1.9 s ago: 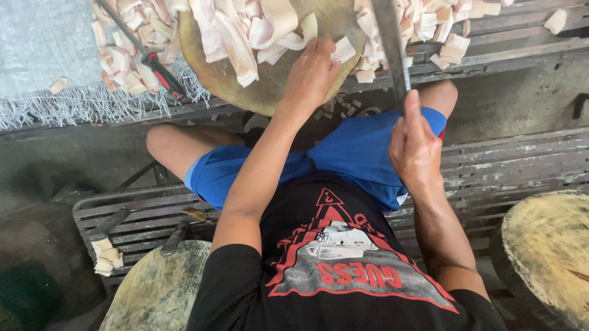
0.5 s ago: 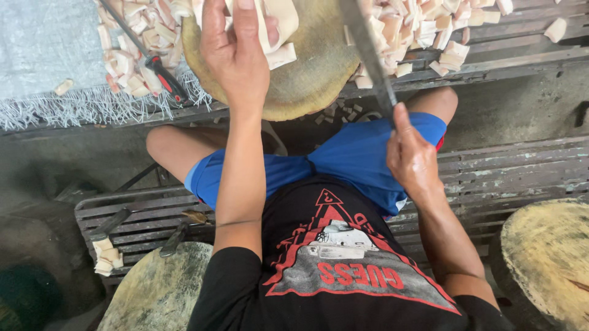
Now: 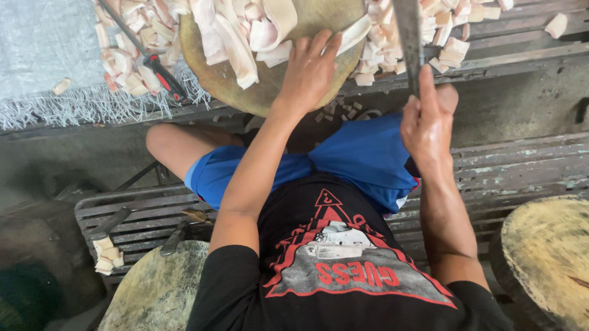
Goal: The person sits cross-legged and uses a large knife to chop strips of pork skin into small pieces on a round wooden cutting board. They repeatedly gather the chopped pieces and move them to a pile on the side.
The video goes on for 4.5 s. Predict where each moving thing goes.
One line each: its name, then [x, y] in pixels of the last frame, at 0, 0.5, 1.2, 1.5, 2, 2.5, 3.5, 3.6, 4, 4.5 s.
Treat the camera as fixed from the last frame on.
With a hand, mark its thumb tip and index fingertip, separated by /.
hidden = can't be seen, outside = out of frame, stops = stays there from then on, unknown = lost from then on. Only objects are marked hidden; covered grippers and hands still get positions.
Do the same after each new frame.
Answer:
large chopping knife: [410, 39] [403, 43] [352, 41] [361, 46] [339, 76] [388, 41] [416, 53] [427, 53] [403, 49] [395, 40]
pale pork skin strip: [350, 36] [339, 47] [333, 47] [334, 47] [341, 44] hidden hidden hidden hidden hidden
wide pork skin strip: [281, 17] [281, 17] [281, 17] [281, 17] [284, 13] [299, 8] [334, 59] [334, 59] [335, 55] [331, 55]
left hand: [333, 69]/[338, 38] [317, 66]/[321, 42] [322, 62]/[324, 46] [322, 61]/[316, 45] [286, 32]/[276, 25] [293, 33]/[289, 15] [296, 76]/[304, 69] [294, 79]/[304, 73] [306, 75]/[305, 72] [306, 72]/[308, 70]
right hand: [416, 101]/[428, 71] [409, 111]/[425, 82] [387, 119]/[386, 87] [384, 125]/[391, 97] [386, 151]/[384, 122] [408, 108]/[415, 79] [420, 124]/[435, 95] [421, 127]/[444, 104] [414, 122]/[427, 93] [407, 115]/[421, 86]

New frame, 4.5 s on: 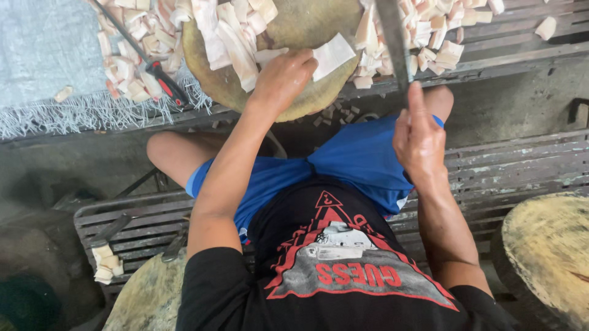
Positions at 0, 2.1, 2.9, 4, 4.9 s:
large chopping knife: [394, 41] [381, 18] [430, 35] [401, 52] [354, 57]
left hand: [306, 73]/[308, 71] [238, 14]/outside outside [312, 89]/[312, 67] [307, 82]/[306, 80]
right hand: [406, 115]/[420, 86] [403, 84]/[405, 59] [422, 84]/[443, 51] [403, 120]/[418, 95] [383, 142]/[387, 114]

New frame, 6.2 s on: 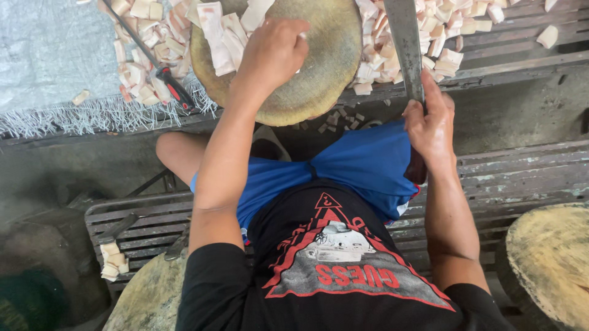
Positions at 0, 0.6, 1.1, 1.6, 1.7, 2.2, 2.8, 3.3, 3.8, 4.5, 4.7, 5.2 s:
large chopping knife: [406, 44] [402, 50] [394, 55] [374, 58] [333, 67] [328, 73] [382, 42] [403, 54] [369, 52] [326, 70] [349, 60] [338, 64]
narrow pink pork skin strip: [301, 39] [332, 64] [325, 69] [320, 72] [318, 72] [311, 79] hidden hidden hidden hidden hidden hidden
pale pork skin strip: [257, 11] [257, 11] [257, 11] [257, 11] [257, 11] [257, 11] [270, 10] [338, 68] [322, 76] [319, 80] [316, 82] [317, 74]
left hand: [300, 39]/[305, 27] [307, 79]/[310, 70] [309, 78]/[308, 72] [306, 79]/[303, 73] [306, 79]/[302, 74] [300, 77]/[288, 68] [264, 23]/[261, 17] [318, 86]/[327, 69] [300, 99]/[308, 79] [297, 94]/[307, 84] [299, 92]/[306, 84] [254, 79]/[245, 58]
right hand: [417, 102]/[423, 68] [413, 120]/[426, 92] [406, 129]/[414, 103] [391, 138]/[398, 111] [381, 144]/[381, 115] [377, 148]/[374, 118] [403, 120]/[407, 90] [412, 123]/[427, 92] [398, 137]/[403, 108] [377, 145]/[376, 116] [387, 143]/[390, 115] [381, 148]/[381, 119]

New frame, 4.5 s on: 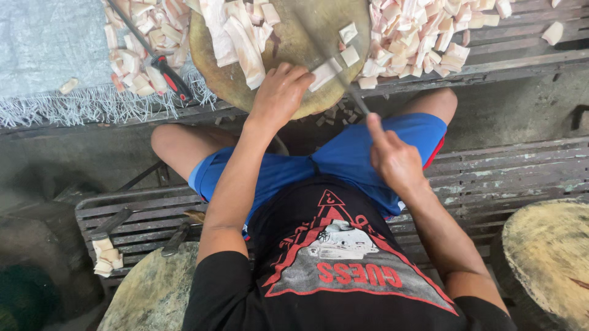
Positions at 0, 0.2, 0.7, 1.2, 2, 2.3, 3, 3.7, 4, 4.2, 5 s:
large chopping knife: [331, 64] [356, 55] [344, 58] [383, 34] [392, 49] [403, 56] [334, 61] [379, 62] [324, 56] [349, 56] [389, 40]
long pork skin strip: [245, 52] [245, 52] [240, 42] [233, 41] [335, 66] [330, 72] [318, 76] [307, 77] hidden hidden hidden
long pork skin strip: hidden hidden hidden hidden [247, 40] [247, 40] [247, 40] [247, 40] [244, 28] [244, 29] [328, 59]
left hand: [301, 89]/[311, 79] [303, 87]/[310, 79] [256, 72]/[246, 50] [229, 59]/[229, 33] [302, 94]/[313, 70] [302, 91]/[309, 77] [300, 83]/[310, 72] [301, 81]/[303, 71] [277, 80]/[264, 56] [255, 75]/[245, 49] [301, 78]/[303, 56]
right hand: [382, 144]/[382, 113] [392, 142]/[397, 113] [386, 147]/[388, 117] [409, 111]/[411, 80] [401, 129]/[411, 103] [411, 136]/[424, 108] [383, 140]/[382, 111] [389, 142]/[393, 116] [376, 144]/[377, 116] [385, 143]/[389, 115] [409, 107]/[416, 78]

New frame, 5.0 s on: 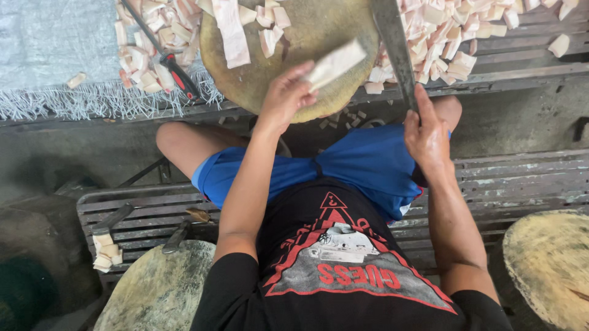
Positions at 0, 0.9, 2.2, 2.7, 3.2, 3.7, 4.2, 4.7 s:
large chopping knife: [396, 48] [353, 60] [331, 72] [318, 95] [422, 35] [436, 59] [414, 63] [397, 59]
long pork skin strip: [335, 64] [337, 69] [318, 80] hidden hidden hidden hidden hidden
flat pink pork skin strip: [231, 34] [231, 34] [231, 34] [228, 21] [268, 27] [344, 73] [340, 78] [339, 76]
left hand: [308, 82]/[310, 61] [311, 92]/[313, 69] [303, 87]/[289, 63] [240, 59]/[221, 31] [274, 51]/[270, 27] [308, 99]/[323, 82] [306, 99]/[316, 88] [310, 96]/[319, 85]
right hand: [414, 113]/[421, 85] [394, 137]/[399, 110] [381, 149]/[382, 123] [389, 154]/[382, 129] [434, 87]/[443, 58] [432, 129]/[453, 103] [416, 141]/[430, 118] [402, 140]/[412, 116]

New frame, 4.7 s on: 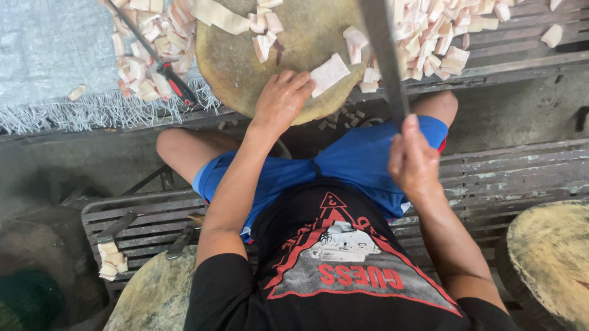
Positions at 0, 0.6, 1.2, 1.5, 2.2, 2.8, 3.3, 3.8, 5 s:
large chopping knife: [385, 55] [328, 64] [346, 60] [326, 95] [411, 40] [425, 54] [403, 56] [367, 56] [350, 67]
flat pink pork skin strip: [328, 74] [320, 77] [316, 82] [321, 83] hidden hidden hidden hidden hidden
cream pork skin strip: [222, 17] [222, 17] [222, 17] [231, 23] [238, 32] [340, 69] [330, 75] [318, 85] [321, 80]
left hand: [301, 96]/[309, 85] [301, 90]/[311, 82] [296, 87]/[301, 77] [221, 43]/outside [246, 19]/[238, 11] [312, 93]/[320, 74] [310, 98]/[312, 64] [304, 96]/[306, 68] [313, 82]/[312, 55]
right hand: [394, 136]/[402, 111] [380, 144]/[379, 116] [385, 146]/[388, 117] [391, 152]/[384, 125] [425, 100]/[434, 71] [424, 127]/[442, 103] [404, 132]/[416, 108] [394, 145]/[401, 116] [387, 152]/[390, 122]

